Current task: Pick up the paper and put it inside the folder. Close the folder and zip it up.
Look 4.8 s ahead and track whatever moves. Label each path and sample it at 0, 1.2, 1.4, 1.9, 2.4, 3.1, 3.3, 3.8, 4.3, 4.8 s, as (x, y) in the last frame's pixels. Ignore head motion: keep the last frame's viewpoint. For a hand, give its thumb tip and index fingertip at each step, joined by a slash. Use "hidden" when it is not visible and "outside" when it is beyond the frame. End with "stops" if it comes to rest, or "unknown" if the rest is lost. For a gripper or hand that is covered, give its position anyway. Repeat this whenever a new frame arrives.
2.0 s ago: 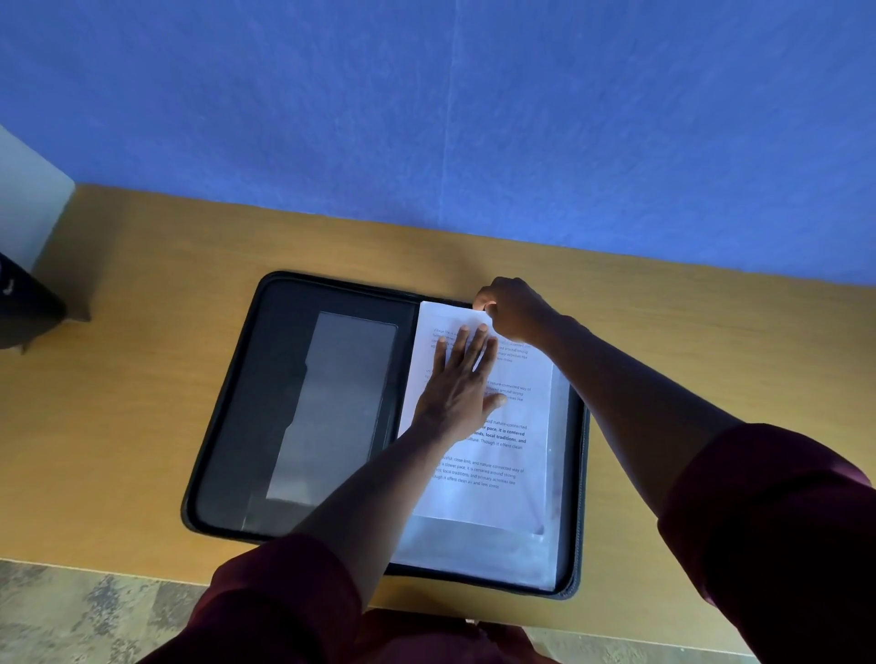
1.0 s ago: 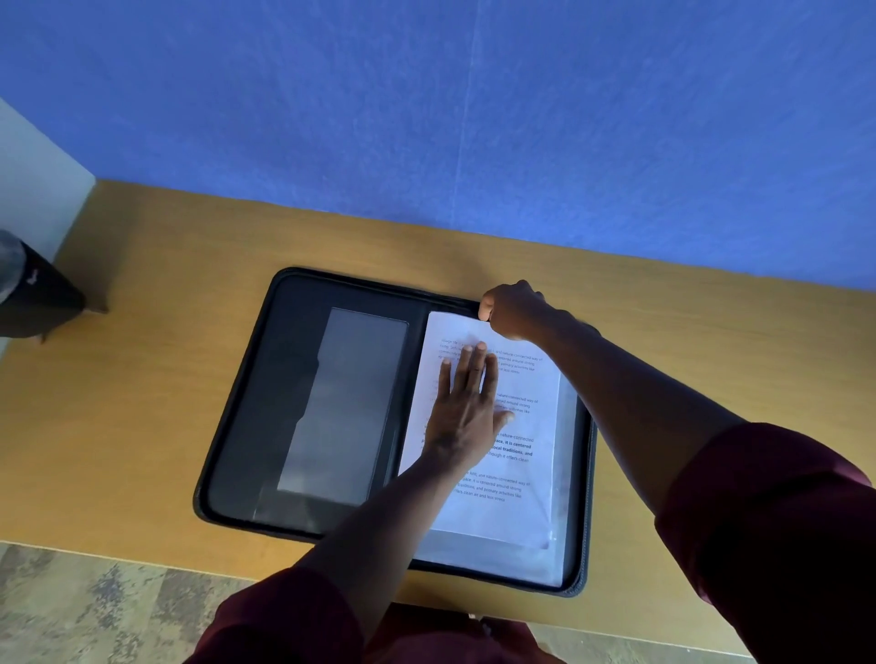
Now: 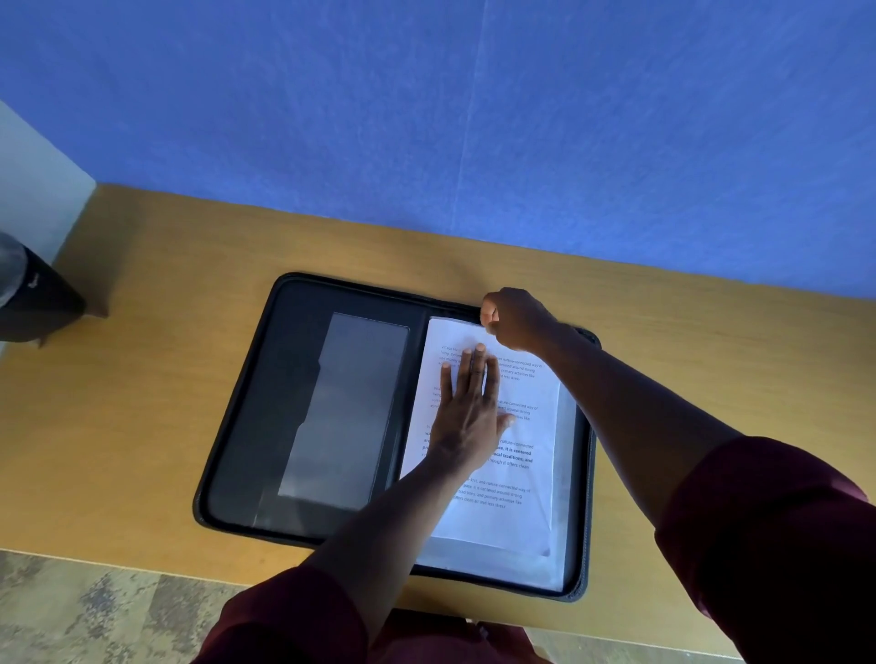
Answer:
white printed paper sheet: (486, 431) (486, 455) (487, 454) (485, 446) stops
maroon and black zip folder: (407, 431) (407, 431) (407, 431) (407, 431) (407, 431) (407, 431) (407, 431) (407, 431) (406, 431) (409, 458)
left hand: (510, 416)/(489, 358) (505, 414)/(483, 354) (505, 413)/(484, 353) (497, 414)/(485, 358) (488, 449)/(477, 394) (347, 425)/(323, 369) (321, 419)/(290, 367) (310, 418)/(267, 361) (290, 382)/(239, 349) (262, 351)/(231, 326)
right hand: (497, 326)/(488, 323) (503, 330)/(485, 329) (501, 329)/(487, 327) (563, 343)/(560, 325) (537, 427)/(553, 386) (522, 463)/(560, 415) stops

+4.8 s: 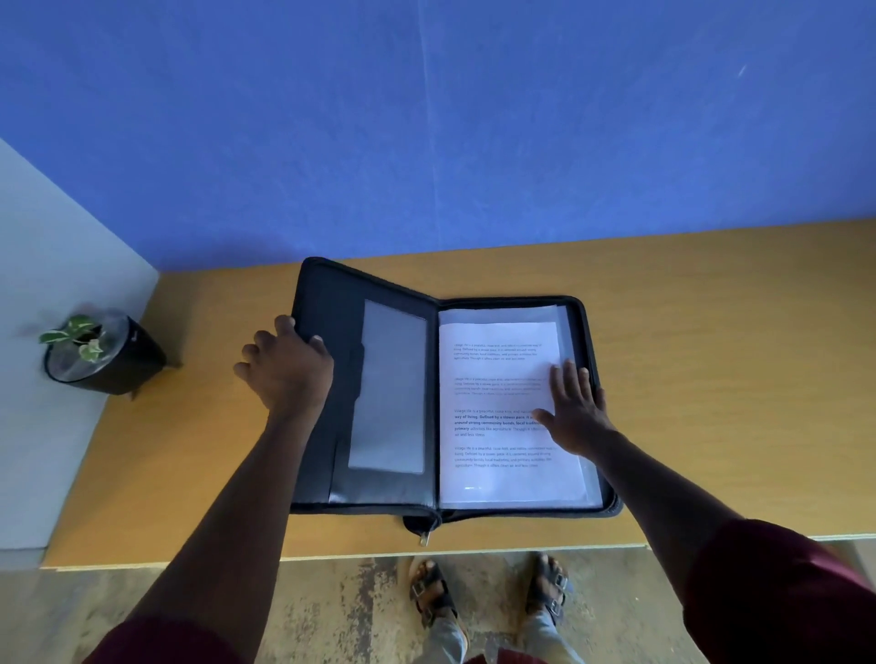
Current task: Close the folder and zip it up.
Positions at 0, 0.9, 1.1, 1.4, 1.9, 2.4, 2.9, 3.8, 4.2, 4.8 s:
maroon and black zip folder: (441, 404) (525, 403) (540, 395) (549, 390) (532, 396) (527, 397) stops
left hand: (313, 337)/(288, 325) (490, 300)/(475, 304) (540, 314)/(524, 327) (590, 338)/(579, 344) (603, 371)/(586, 367) (601, 374)/(573, 363) (583, 412)/(561, 370) (440, 533)/(440, 483) (415, 529)/(431, 509) (424, 525)/(431, 516)
right hand: (534, 410)/(557, 366) (597, 398)/(601, 356) (612, 398)/(617, 356) (634, 391)/(645, 350) (631, 395)/(654, 356) (633, 391)/(657, 355) (620, 399)/(643, 372) (489, 513)/(488, 484) (435, 529)/(447, 533) (433, 529)/(444, 544)

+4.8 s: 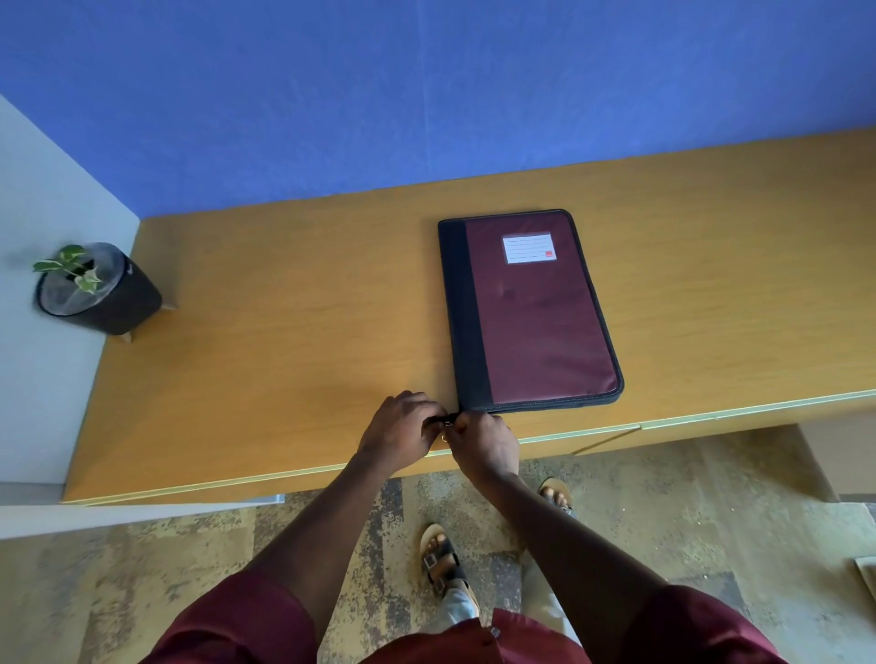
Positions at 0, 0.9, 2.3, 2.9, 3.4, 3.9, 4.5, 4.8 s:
left hand: (442, 421)/(447, 415) (441, 421)/(436, 421) (452, 383)/(449, 382) (477, 326)/(444, 303) (476, 280)/(439, 258) (482, 251)/(435, 225) (482, 251)/(434, 216) (483, 251)/(435, 215)
right hand: (450, 425)/(460, 438) (553, 410)/(547, 416) (628, 365)/(623, 361) (611, 325)/(609, 323) (598, 285)/(594, 280) (586, 244)/(584, 235) (571, 213)/(564, 208) (561, 211)/(562, 210)

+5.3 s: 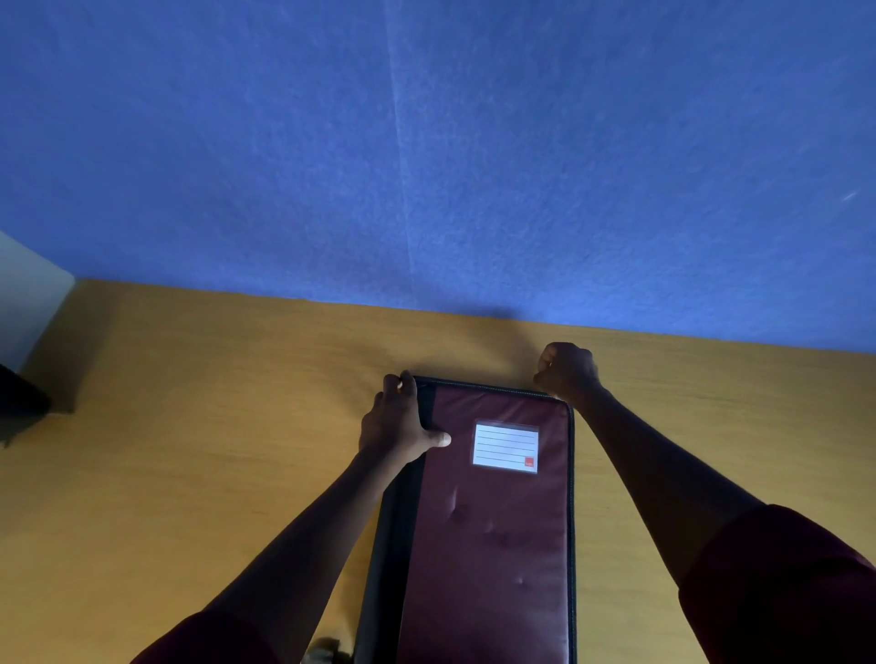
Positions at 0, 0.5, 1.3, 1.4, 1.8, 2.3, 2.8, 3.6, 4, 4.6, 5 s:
maroon and black zip folder: (475, 524) (475, 525) (476, 523) (475, 523) (475, 524) (473, 537) (477, 543) (464, 540) (380, 482) (325, 429) (323, 429)
left hand: (449, 437)/(404, 369) (446, 437)/(404, 370) (446, 436)/(405, 368) (445, 437)/(404, 369) (445, 436)/(404, 370) (440, 464)/(399, 402) (445, 560)/(390, 477) (436, 571)/(371, 474) (350, 510)/(291, 425) (294, 455)/(250, 381) (301, 447)/(261, 375)
right hand: (540, 383)/(540, 374) (554, 375)/(551, 374) (446, 360)/(440, 357) (435, 359)/(428, 356) (450, 368)/(443, 367) (515, 442)/(524, 417) (548, 539)/(579, 521) (535, 548)/(548, 548) (452, 483)/(464, 478) (394, 433)/(409, 428) (393, 435)/(418, 407)

